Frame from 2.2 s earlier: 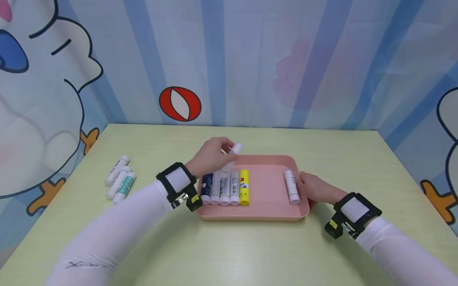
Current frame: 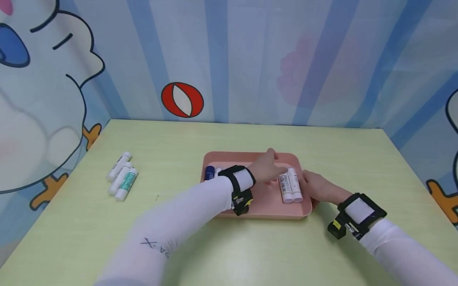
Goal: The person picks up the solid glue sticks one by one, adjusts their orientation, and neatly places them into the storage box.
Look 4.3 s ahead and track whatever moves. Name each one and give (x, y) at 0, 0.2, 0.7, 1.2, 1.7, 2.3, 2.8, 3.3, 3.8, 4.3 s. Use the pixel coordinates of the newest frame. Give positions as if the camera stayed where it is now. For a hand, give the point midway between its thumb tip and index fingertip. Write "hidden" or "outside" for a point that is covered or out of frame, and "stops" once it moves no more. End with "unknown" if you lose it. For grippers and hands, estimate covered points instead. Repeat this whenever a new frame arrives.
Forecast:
green-labeled glue stick: (126, 184) (126, 184) (126, 184) (126, 184) (126, 184) (132, 180) (137, 184) (140, 182) (154, 169) (197, 167)
white glue stick: (119, 179) (119, 179) (119, 179) (119, 179) (119, 179) (119, 179) (119, 179) (119, 179) (127, 179) (132, 179)
left hand: (277, 162) (272, 166) (215, 164) (167, 166) (146, 174) (145, 179) (144, 181) (147, 183) (162, 170) (200, 168)
right hand: (291, 178) (292, 178) (292, 177) (292, 177) (292, 177) (292, 177) (292, 177) (292, 178) (293, 176) (275, 161)

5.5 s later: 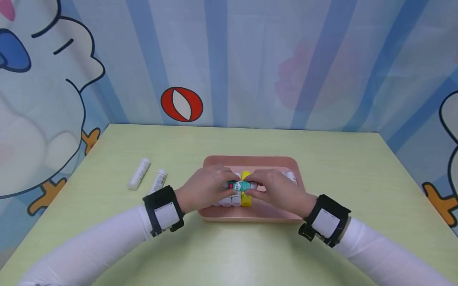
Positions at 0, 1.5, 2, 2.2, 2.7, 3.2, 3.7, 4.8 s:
green-labeled glue stick: (242, 186) (276, 173) (274, 183) (272, 185) (270, 186) (272, 189) stops
left hand: (237, 187) (206, 181) (204, 181) (205, 181) (204, 181) (205, 181) (204, 181) (200, 177)
right hand: (243, 187) (274, 178) (271, 187) (270, 189) (267, 191) (268, 190) (273, 182) (293, 180)

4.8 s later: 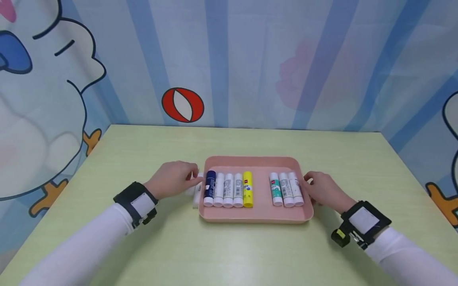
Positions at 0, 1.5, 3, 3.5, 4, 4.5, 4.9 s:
white glue stick: hidden (186, 175) (206, 165) (233, 178) (242, 185) (247, 188) (248, 188)
left hand: (202, 178) (190, 176) (205, 167) (229, 179) (236, 185) stops
right hand: (295, 180) (293, 181) (290, 166) (255, 171) (245, 182) (249, 189) (252, 189)

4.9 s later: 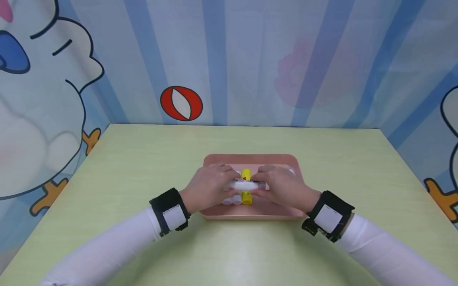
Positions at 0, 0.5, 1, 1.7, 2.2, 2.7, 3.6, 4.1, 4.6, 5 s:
white glue stick: (247, 186) (265, 170) (270, 174) (264, 183) (264, 186) stops
left hand: (237, 183) (204, 172) (204, 178) (204, 178) (204, 178) (204, 179) (204, 179) (203, 178) (193, 165) (196, 170)
right hand: (250, 187) (265, 178) (265, 181) (263, 188) (262, 190) (262, 189) (297, 176) (293, 178) stops

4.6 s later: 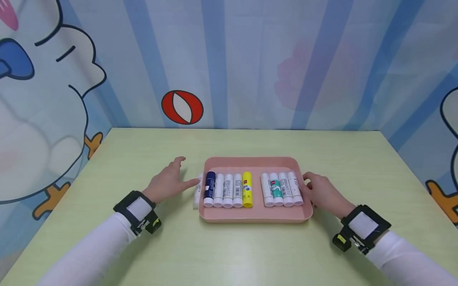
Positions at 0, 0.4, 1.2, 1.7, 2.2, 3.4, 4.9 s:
white glue stick: (198, 191) (198, 192) (185, 189) (184, 179) (195, 167) (240, 178) (242, 189)
left hand: (194, 167) (197, 173) (194, 182) (191, 175) (201, 167) (241, 176) (235, 185)
right hand: (293, 181) (293, 181) (293, 182) (293, 181) (287, 159) (245, 175) (244, 189)

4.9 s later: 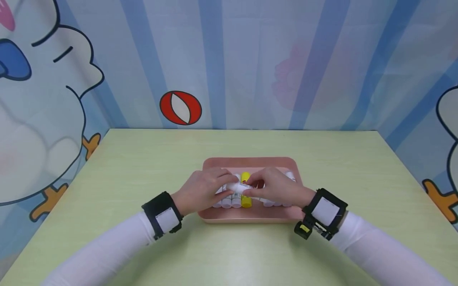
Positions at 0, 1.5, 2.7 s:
white glue stick: (241, 189) (257, 187) (257, 192)
left hand: (234, 186) (205, 181) (206, 181)
right hand: (242, 189) (254, 185) (255, 182)

